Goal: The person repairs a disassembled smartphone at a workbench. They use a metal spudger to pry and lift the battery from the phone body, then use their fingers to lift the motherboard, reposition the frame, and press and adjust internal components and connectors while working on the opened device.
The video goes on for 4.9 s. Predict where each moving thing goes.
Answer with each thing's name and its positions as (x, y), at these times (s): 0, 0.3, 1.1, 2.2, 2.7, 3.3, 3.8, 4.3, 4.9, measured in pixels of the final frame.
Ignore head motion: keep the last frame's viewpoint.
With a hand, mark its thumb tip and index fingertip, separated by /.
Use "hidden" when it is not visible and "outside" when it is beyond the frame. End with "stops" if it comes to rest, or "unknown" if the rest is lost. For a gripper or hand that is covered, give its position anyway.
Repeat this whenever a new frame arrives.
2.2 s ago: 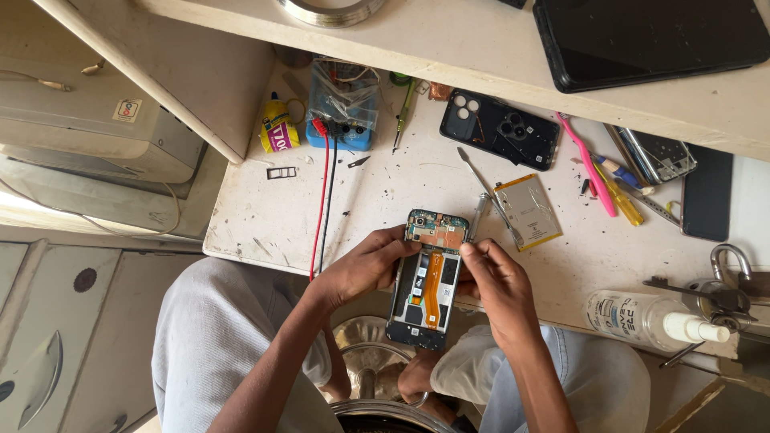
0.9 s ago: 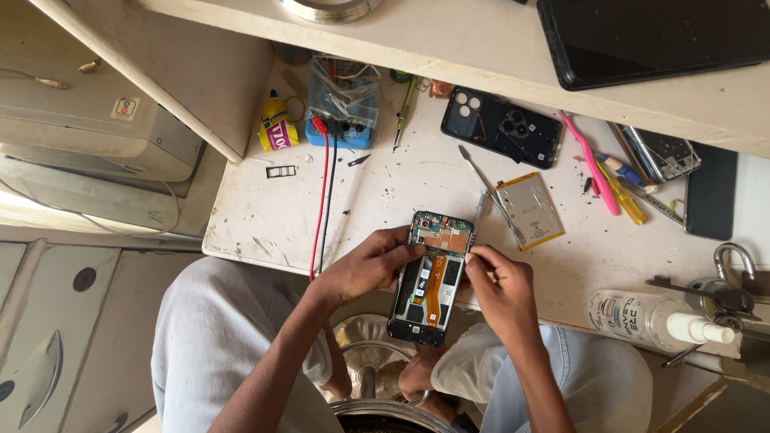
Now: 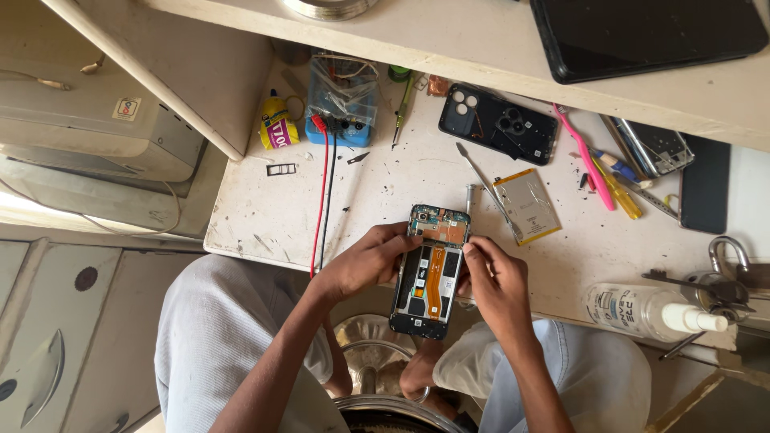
left hand: (417, 239)/(428, 242) (428, 274)/(437, 232) (424, 241)/(430, 220) (419, 242)/(429, 225) (415, 245)/(427, 228) (420, 235)/(427, 232) stops
right hand: (466, 248)/(461, 250) (462, 247)/(457, 244) (456, 244)/(456, 234) (437, 237)/(444, 245) stops

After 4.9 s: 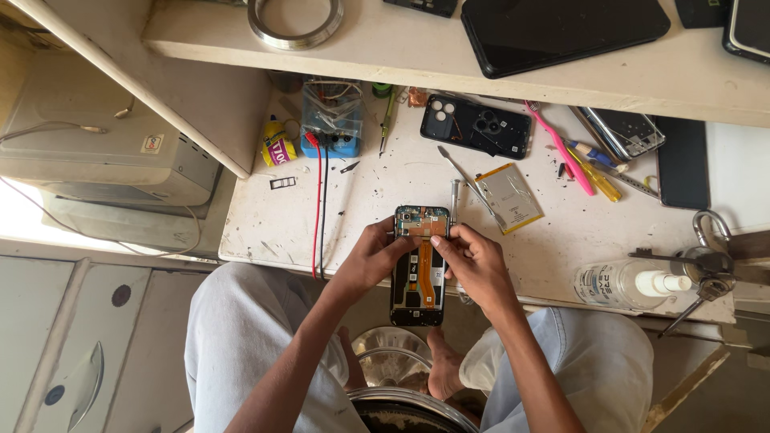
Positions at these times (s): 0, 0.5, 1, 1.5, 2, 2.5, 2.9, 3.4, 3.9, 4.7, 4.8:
opened smartphone with orange flex cable: (420, 266) (420, 265) (419, 264) (421, 260) (419, 261) (420, 255) (418, 248) (418, 244) (421, 247) (424, 255) (425, 254)
left hand: (415, 239)/(425, 231) (410, 235)/(419, 235) (414, 237)/(420, 236) (394, 230)/(404, 245) (394, 234)/(401, 236) (400, 229)/(410, 235) (392, 223)/(407, 223) (389, 220)/(409, 216) (390, 222)/(407, 222) (394, 229)/(409, 238) (393, 231)/(408, 234)
right hand: (435, 239)/(441, 249) (435, 238)/(438, 244) (434, 237)/(439, 245) (439, 237)/(438, 241) (437, 238)/(437, 242) (443, 237)/(439, 227) (451, 236)/(447, 216) (450, 236)/(447, 216) (456, 236)/(451, 220) (459, 124)/(467, 123) (455, 123)/(465, 119)

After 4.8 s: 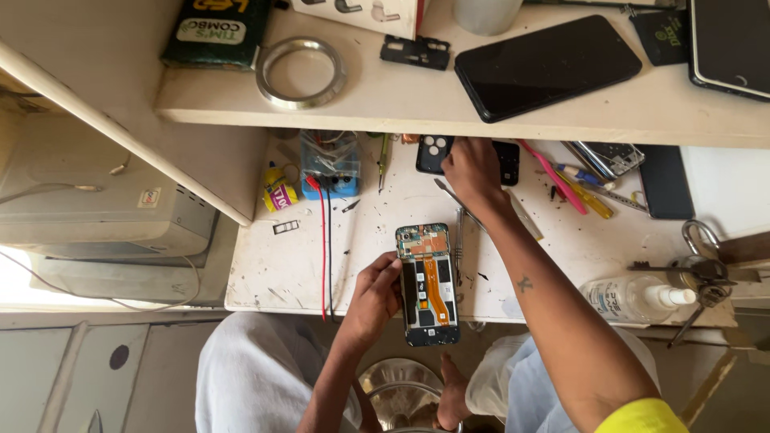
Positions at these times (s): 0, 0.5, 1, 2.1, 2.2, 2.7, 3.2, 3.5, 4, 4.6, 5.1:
opened smartphone with orange flex cable: (428, 284) (428, 282) (432, 280) (432, 282) (432, 282) (433, 283) (437, 283) (439, 283) (443, 282) stops
left hand: (395, 263)/(410, 264) (397, 258)/(408, 264) (404, 266)/(410, 258) (403, 266)/(408, 260) (404, 264)/(408, 260) (408, 266)/(409, 261) (414, 268)/(409, 262) (416, 270)/(413, 265) (419, 273)/(416, 268) stops
right hand: (444, 153)/(454, 149) (460, 239)/(462, 233) (440, 281)/(441, 270) (425, 268)/(425, 257) (424, 267)/(425, 256) (424, 265)/(424, 254) (426, 269)/(424, 254) (426, 271)/(426, 254) (425, 279)/(426, 256) (427, 286)/(430, 261) (426, 289)/(427, 263)

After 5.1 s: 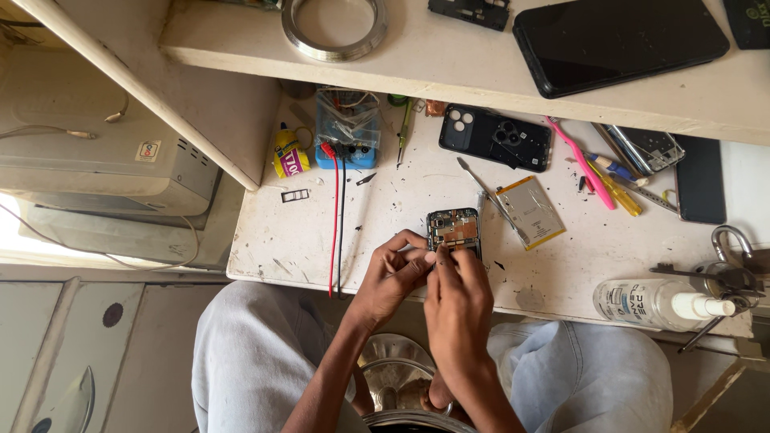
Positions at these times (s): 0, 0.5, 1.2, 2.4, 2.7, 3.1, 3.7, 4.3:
right hand: (435, 272)/(439, 246) (434, 279)/(434, 248) (470, 253)/(486, 233) (445, 256)/(464, 242) (455, 255)/(457, 241) stops

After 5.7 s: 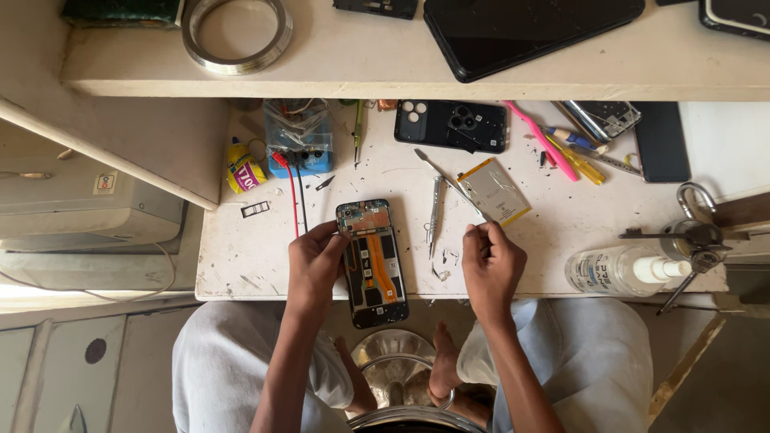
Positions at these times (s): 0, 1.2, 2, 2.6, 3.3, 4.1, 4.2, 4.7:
opened smartphone with orange flex cable: (372, 262) (393, 261) stops
left hand: (345, 233)/(354, 227) (350, 230)/(345, 209) (361, 239)/(347, 211) (365, 241)/(349, 212) (369, 238)/(351, 210) (370, 239)/(351, 211) (370, 238)/(351, 211) (377, 239)/(358, 211)
right hand: (470, 228)/(472, 243) (467, 222)/(470, 235) (462, 219)/(468, 216) (413, 138)/(413, 139) (413, 142)/(426, 141) (422, 143)/(437, 147) (425, 140)/(439, 144) (417, 211)/(426, 206)

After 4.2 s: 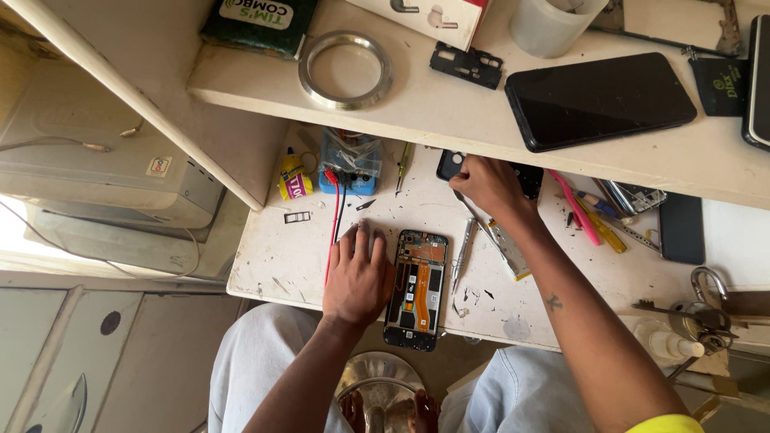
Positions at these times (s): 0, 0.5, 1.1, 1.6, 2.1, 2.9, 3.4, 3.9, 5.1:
right hand: (455, 178)/(468, 185) (438, 244)/(449, 241) (427, 252)/(433, 246) (425, 243)/(430, 238) (432, 249)/(421, 238) (430, 243)/(427, 236) (427, 245)/(432, 237) (430, 245)/(432, 238) (439, 247)/(428, 236)

